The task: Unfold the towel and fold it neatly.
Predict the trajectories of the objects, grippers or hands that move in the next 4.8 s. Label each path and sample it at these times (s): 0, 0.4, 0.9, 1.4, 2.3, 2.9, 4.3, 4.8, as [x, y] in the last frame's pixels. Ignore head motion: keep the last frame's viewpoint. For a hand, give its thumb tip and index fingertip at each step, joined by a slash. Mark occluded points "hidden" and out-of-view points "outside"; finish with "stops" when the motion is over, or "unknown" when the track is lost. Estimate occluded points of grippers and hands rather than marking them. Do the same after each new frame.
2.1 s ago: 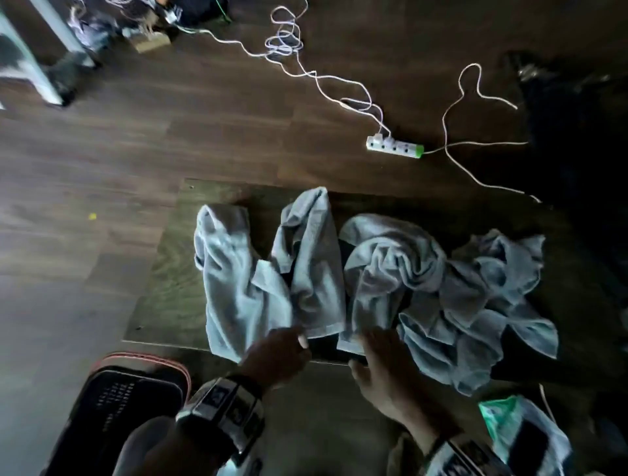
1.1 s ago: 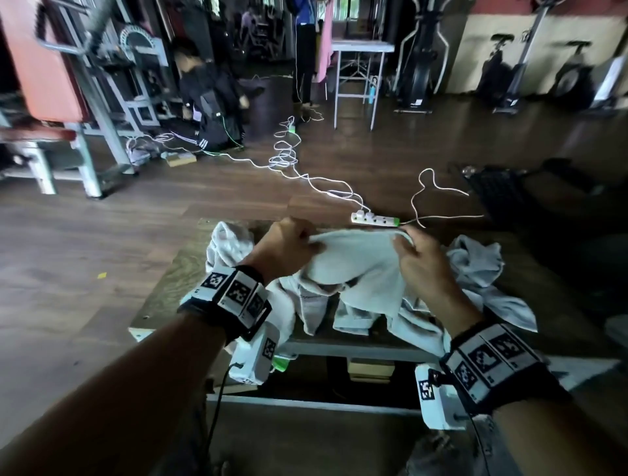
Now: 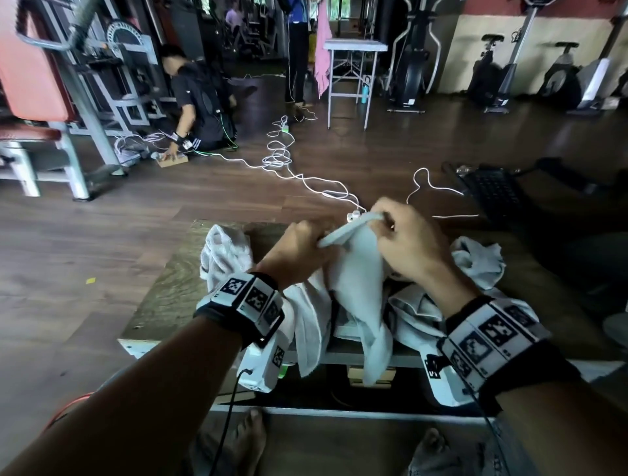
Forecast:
grey towel with checkered stripe: [355, 280] [362, 285] [355, 281] [358, 278] [369, 313] [358, 203] [331, 205] [332, 265]
left hand: [343, 246]/[333, 244] [314, 238]/[324, 235] [299, 240]/[290, 251] [339, 233]/[321, 239] [346, 305]/[350, 303] [335, 172]/[338, 177] [262, 176]/[259, 184] [263, 229]/[255, 238]
right hand: [370, 226]/[373, 227] [373, 236]/[378, 204] [386, 240]/[380, 231] [370, 216]/[365, 216] [386, 300]/[408, 311] [375, 163]/[380, 178] [400, 193]/[410, 209] [430, 228]/[427, 235]

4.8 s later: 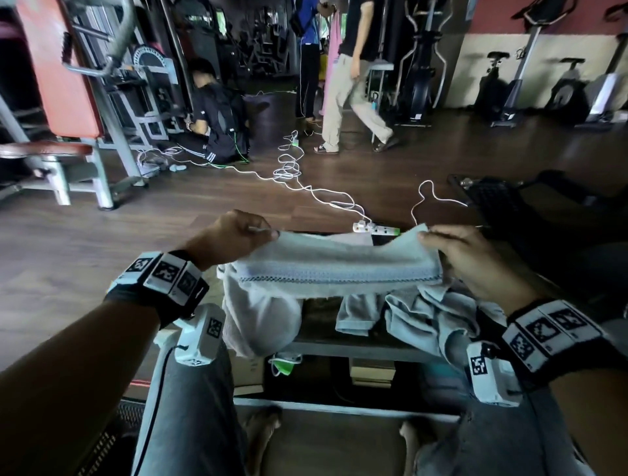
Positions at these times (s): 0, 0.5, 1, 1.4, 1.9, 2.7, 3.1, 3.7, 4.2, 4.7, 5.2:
grey towel with checkered stripe: [334, 265] [337, 286] [329, 285] [327, 278] [324, 284] [323, 261] [329, 277] [321, 295] [327, 299] [330, 296] [328, 292]
left hand: [275, 232]/[268, 240] [279, 249]/[279, 254] [282, 243]/[278, 249] [281, 233]/[276, 239] [282, 244]/[281, 245] [275, 232]/[270, 233] [273, 268]/[271, 270] [353, 290]/[352, 276] [346, 267]/[344, 282] [344, 269]/[341, 272] [344, 270]/[351, 271]
right hand: [416, 233]/[413, 238] [398, 245]/[400, 252] [368, 230]/[370, 233] [367, 230]/[368, 234] [356, 241]/[358, 243] [365, 225]/[359, 224] [382, 251]/[379, 249] [360, 295]/[357, 291] [355, 288]/[355, 283] [352, 280]/[354, 276] [349, 269]/[352, 265]

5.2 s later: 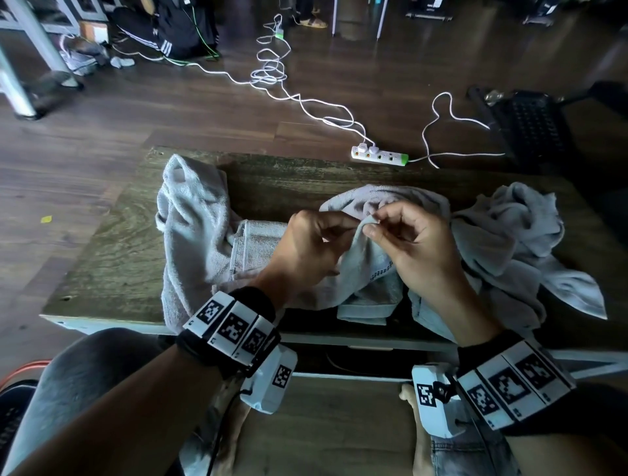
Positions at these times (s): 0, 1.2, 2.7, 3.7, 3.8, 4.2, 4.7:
grey towel with checkered stripe: [329, 267] [331, 268] [347, 204] [295, 297] [294, 295] [305, 262] [305, 263]
left hand: [357, 230]/[369, 232] [366, 242]/[350, 227] [165, 137]/[156, 113] [176, 317]/[180, 311] [183, 307]/[183, 303] [216, 216]/[214, 223] [224, 225]/[223, 224]
right hand: [365, 230]/[371, 222] [384, 208]/[380, 202] [570, 43]/[562, 33] [422, 283]/[421, 294] [417, 279]/[414, 288] [395, 222]/[389, 223] [379, 225]/[377, 223]

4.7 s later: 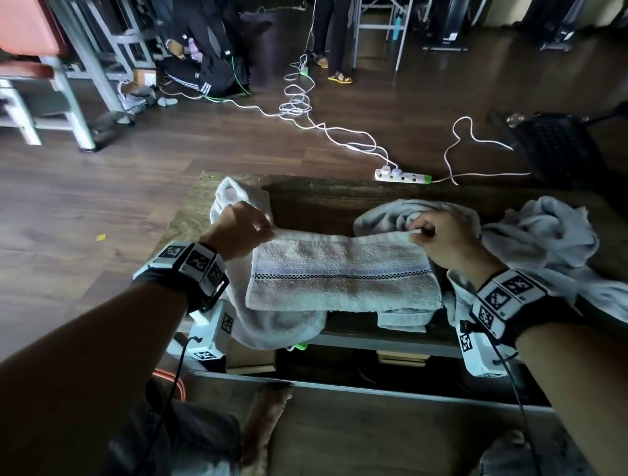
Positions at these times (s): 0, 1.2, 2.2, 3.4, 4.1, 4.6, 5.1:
grey towel with checkered stripe: [343, 271] [368, 273] [356, 279] [361, 282] [357, 278] [353, 280] [343, 277]
left hand: [272, 235]/[270, 235] [255, 250]/[257, 234] [269, 296]/[260, 291] [298, 272]/[295, 252] [351, 272]/[342, 242] [311, 269]/[304, 239] [298, 272]/[269, 252]
right hand: [411, 236]/[409, 234] [468, 250]/[478, 236] [461, 310]/[447, 298] [430, 286]/[437, 277] [366, 274]/[368, 245] [400, 270]/[410, 243] [363, 281]/[373, 253]

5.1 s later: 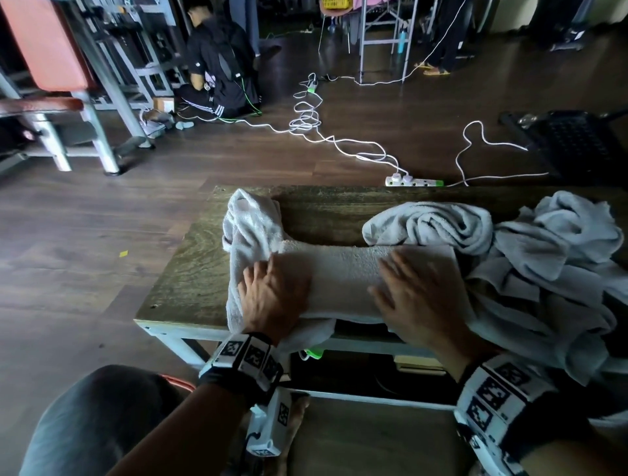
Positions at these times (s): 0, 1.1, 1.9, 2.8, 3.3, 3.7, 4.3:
grey towel with checkered stripe: [353, 281] [394, 278] [419, 275] [416, 279] [416, 279] [415, 279] [411, 269]
left hand: [308, 277]/[280, 259] [401, 238]/[400, 240] [439, 327]/[430, 264] [463, 332]/[443, 265] [418, 283]/[404, 254] [406, 282]/[403, 254] [405, 267]/[390, 259]
right hand: [373, 283]/[383, 256] [442, 224]/[396, 244] [447, 279]/[455, 251] [454, 282]/[450, 241] [422, 293]/[425, 259] [422, 289]/[423, 258] [424, 279]/[428, 252]

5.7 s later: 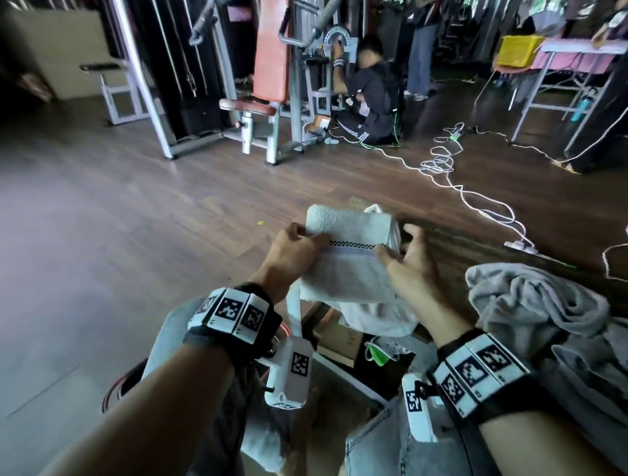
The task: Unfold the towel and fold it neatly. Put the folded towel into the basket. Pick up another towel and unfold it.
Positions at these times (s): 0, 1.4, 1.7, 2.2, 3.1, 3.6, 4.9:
grey towel with checkered stripe: [349, 255] [185, 392] [183, 394] [183, 393] hidden hidden hidden
light grey towel: [378, 314] [378, 314] [378, 314] [378, 314] [378, 314] [365, 267] [441, 275]
left hand: [329, 234]/[318, 236] [179, 404]/[177, 410] [178, 402]/[175, 409] [172, 397]/[172, 400] [239, 294]/[241, 303] [338, 297]/[338, 304] [421, 216]/[395, 232]
right hand: [377, 244]/[400, 223] [205, 376]/[199, 384] [196, 378]/[197, 382] [194, 377]/[192, 381] [252, 270]/[252, 277] [371, 294]/[368, 297] [490, 273]/[498, 270]

